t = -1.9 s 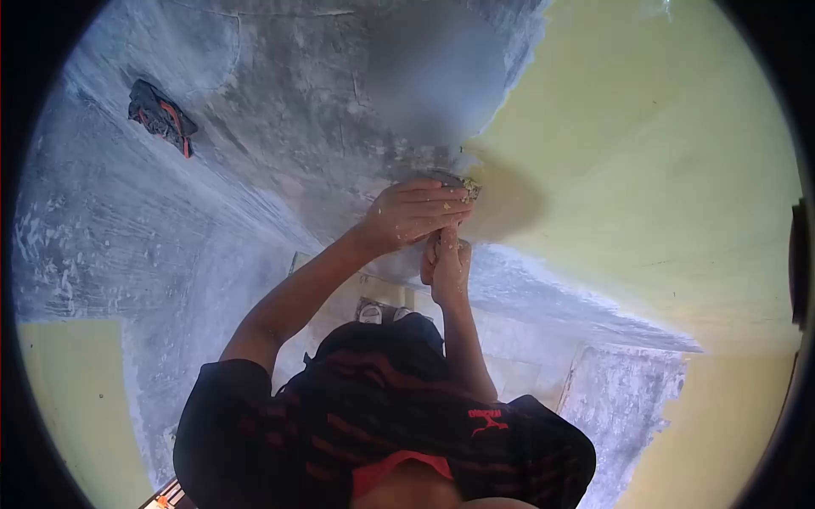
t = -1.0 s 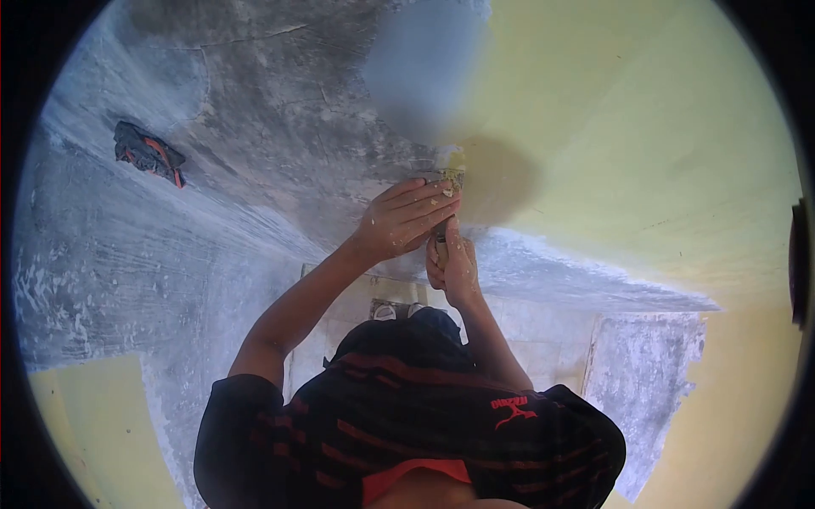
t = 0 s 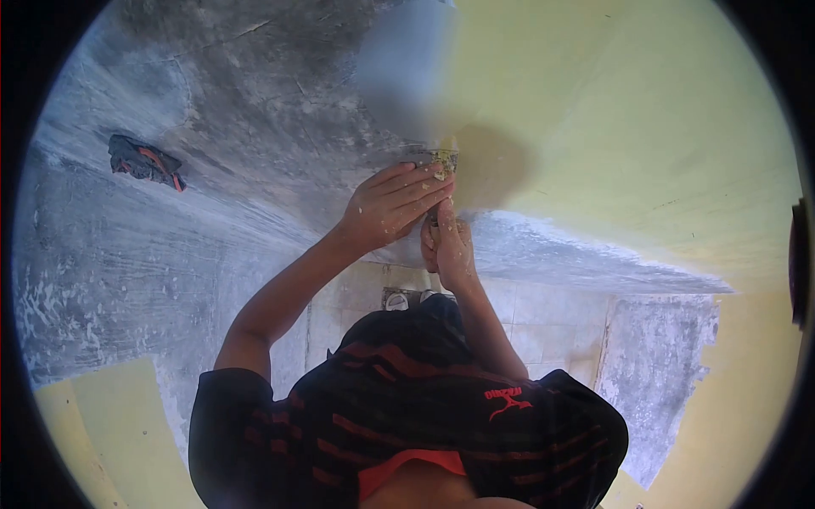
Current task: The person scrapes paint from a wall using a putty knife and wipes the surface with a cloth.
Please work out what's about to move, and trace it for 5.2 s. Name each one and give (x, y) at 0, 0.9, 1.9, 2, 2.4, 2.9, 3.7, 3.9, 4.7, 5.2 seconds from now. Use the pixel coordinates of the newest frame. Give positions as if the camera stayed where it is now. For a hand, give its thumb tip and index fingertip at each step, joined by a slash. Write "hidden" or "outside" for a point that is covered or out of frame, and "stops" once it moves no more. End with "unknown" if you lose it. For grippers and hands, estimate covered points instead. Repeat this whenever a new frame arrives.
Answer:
metal putty knife with dark handle: (434, 190) (430, 180) (430, 188) (430, 188) (434, 186) (431, 178) (434, 180) (436, 169) (490, 181) (479, 177)
left hand: (426, 201)/(446, 189) (417, 187)/(442, 178) (422, 193)/(442, 186) (422, 193)/(442, 186) (425, 189)/(444, 181) (424, 180)/(445, 172) (421, 189)/(445, 175) (424, 174)/(449, 159) (481, 222)/(492, 177) (475, 211)/(482, 170)
right hand: (449, 198)/(433, 243) (447, 185)/(421, 229) (444, 195)/(420, 240) (445, 196)/(421, 242) (446, 191)/(426, 237) (449, 179)/(427, 224) (451, 183)/(432, 233) (454, 174)/(434, 225) (508, 207)/(507, 227) (498, 199)/(505, 214)

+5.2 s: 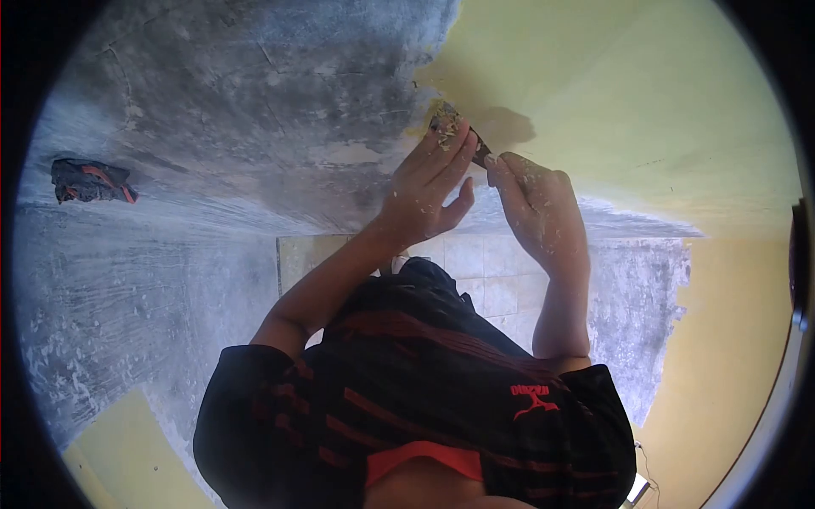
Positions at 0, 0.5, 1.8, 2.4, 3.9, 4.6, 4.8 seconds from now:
metal putty knife with dark handle: (471, 143) (472, 146) (471, 147) (464, 154) (470, 148) (460, 147) (448, 142)
left hand: (466, 177)/(474, 134) (466, 180)/(478, 137) (469, 187)/(478, 142) (458, 184)/(468, 147) (452, 180)/(466, 144) (453, 180)/(460, 145) (453, 179)/(455, 139)
right hand: (497, 165)/(502, 180) (499, 164)/(503, 181) (498, 164)/(496, 173) (485, 173)/(490, 188) (491, 166)/(493, 185) (480, 169)/(485, 184) (471, 164)/(478, 178)

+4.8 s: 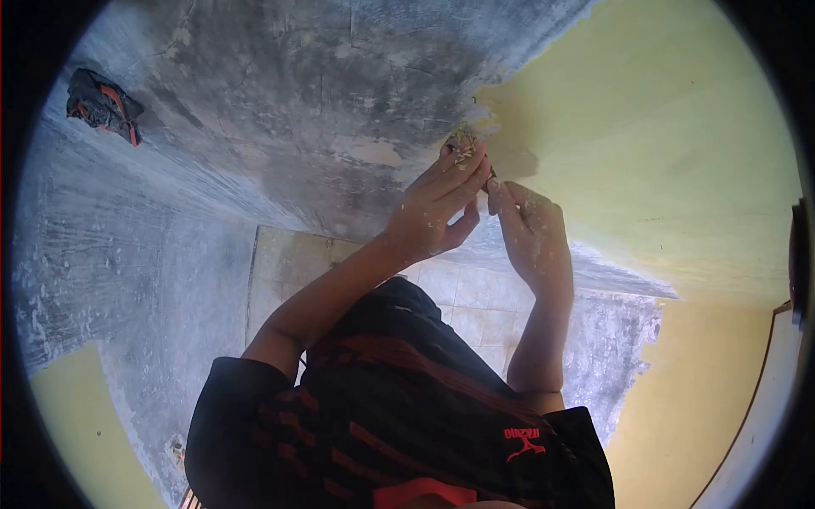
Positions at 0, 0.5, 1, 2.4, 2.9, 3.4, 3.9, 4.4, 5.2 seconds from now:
metal putty knife with dark handle: (481, 163) (485, 169) (491, 168) (498, 169) (508, 170) (514, 170) (513, 173) (504, 175) (507, 177)
left hand: (476, 199)/(490, 161) (475, 200)/(493, 164) (485, 203)/(500, 162) (488, 205)/(499, 158) (497, 207)/(512, 158) (496, 210)/(516, 165) (496, 208)/(515, 162) (491, 210)/(499, 161) (497, 216)/(509, 170)
right hand: (501, 188)/(501, 203) (501, 191)/(501, 207) (510, 188)/(508, 207) (518, 190)/(515, 207) (524, 190)/(519, 201) (529, 197)/(527, 218) (528, 194)/(523, 210) (525, 200)/(522, 216) (520, 194)/(518, 210)

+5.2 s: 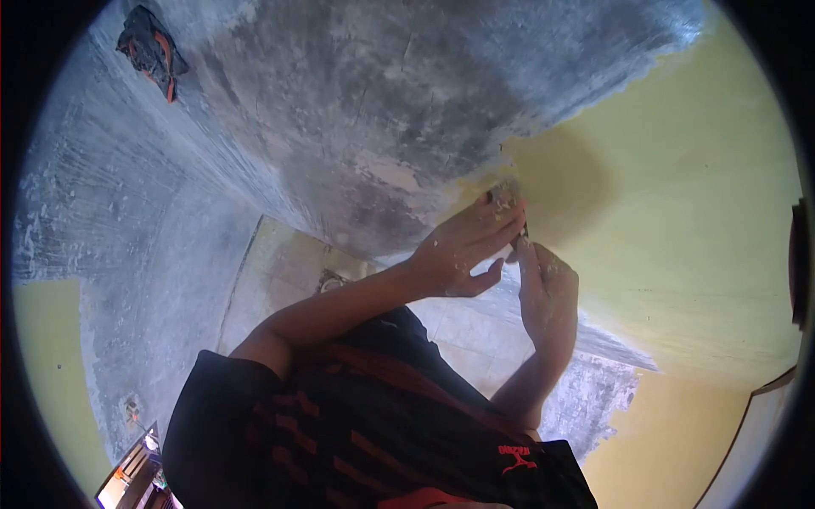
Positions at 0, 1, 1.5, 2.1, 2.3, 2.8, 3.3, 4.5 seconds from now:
metal putty knife with dark handle: (516, 227) (506, 219) (504, 212) (511, 222) (511, 220) (513, 221) (519, 224) (510, 220)
left hand: (499, 261)/(520, 220) (490, 243)/(517, 213) (484, 237)/(509, 205) (496, 259)/(521, 218) (492, 254)/(521, 213) (488, 254)/(525, 214) (496, 263)/(533, 224) (482, 248)/(519, 214)
right hand: (525, 245)/(520, 260) (515, 245)/(507, 255) (516, 235)/(509, 248) (521, 245)/(511, 257) (524, 244)/(514, 258) (527, 241)/(523, 264) (533, 244)/(524, 265) (523, 241)/(515, 241)

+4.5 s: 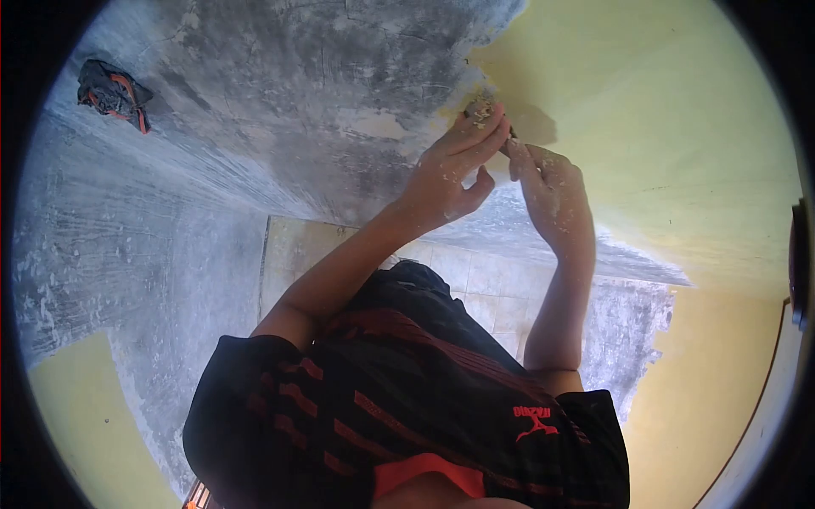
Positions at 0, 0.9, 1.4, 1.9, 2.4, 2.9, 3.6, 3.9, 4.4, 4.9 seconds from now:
metal putty knife with dark handle: (499, 132) (491, 135) (498, 135) (502, 140) (489, 133) (496, 146) (488, 147) (499, 148) (486, 139) (489, 136)
left hand: (479, 169)/(506, 123) (476, 168)/(500, 123) (479, 171)/(505, 125) (484, 179)/(509, 131) (478, 175)/(502, 130) (478, 182)/(502, 137) (474, 178)/(497, 137) (476, 179)/(501, 142) (471, 168)/(494, 130) (473, 170)/(498, 132)
right hand: (518, 149)/(511, 154) (514, 153)/(501, 154) (517, 152)/(514, 170) (520, 155)/(518, 175) (508, 149)/(505, 158) (509, 155)/(508, 173) (508, 158)/(499, 158) (516, 162)/(511, 179) stops

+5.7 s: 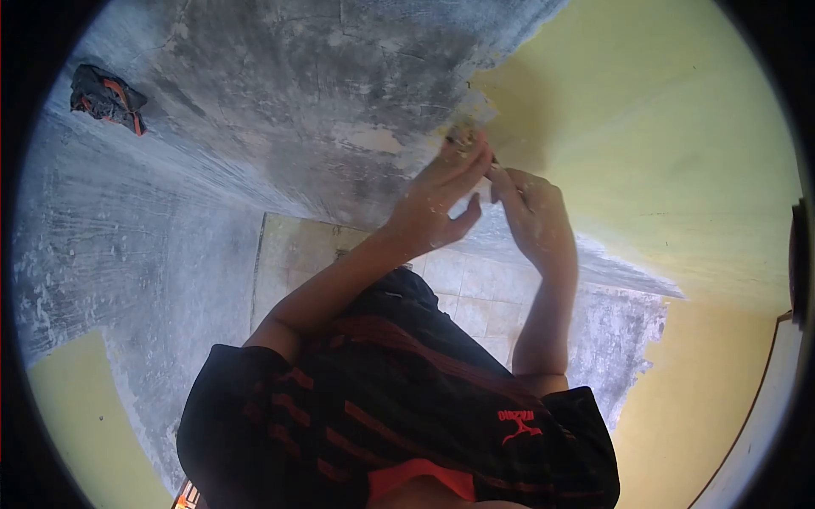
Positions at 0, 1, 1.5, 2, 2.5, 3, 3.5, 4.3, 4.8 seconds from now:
metal putty knife with dark handle: (483, 157) (480, 158) (498, 159) (496, 162) (496, 164) (494, 169) (483, 168) (482, 163) (480, 160)
right hand: (496, 175)/(501, 200) (494, 177)/(499, 201) (511, 171)/(515, 201) (513, 180)/(515, 204) (510, 177)/(516, 206) (510, 182)/(514, 213) (504, 182)/(505, 209) (506, 182)/(500, 188) (501, 178)/(496, 187)

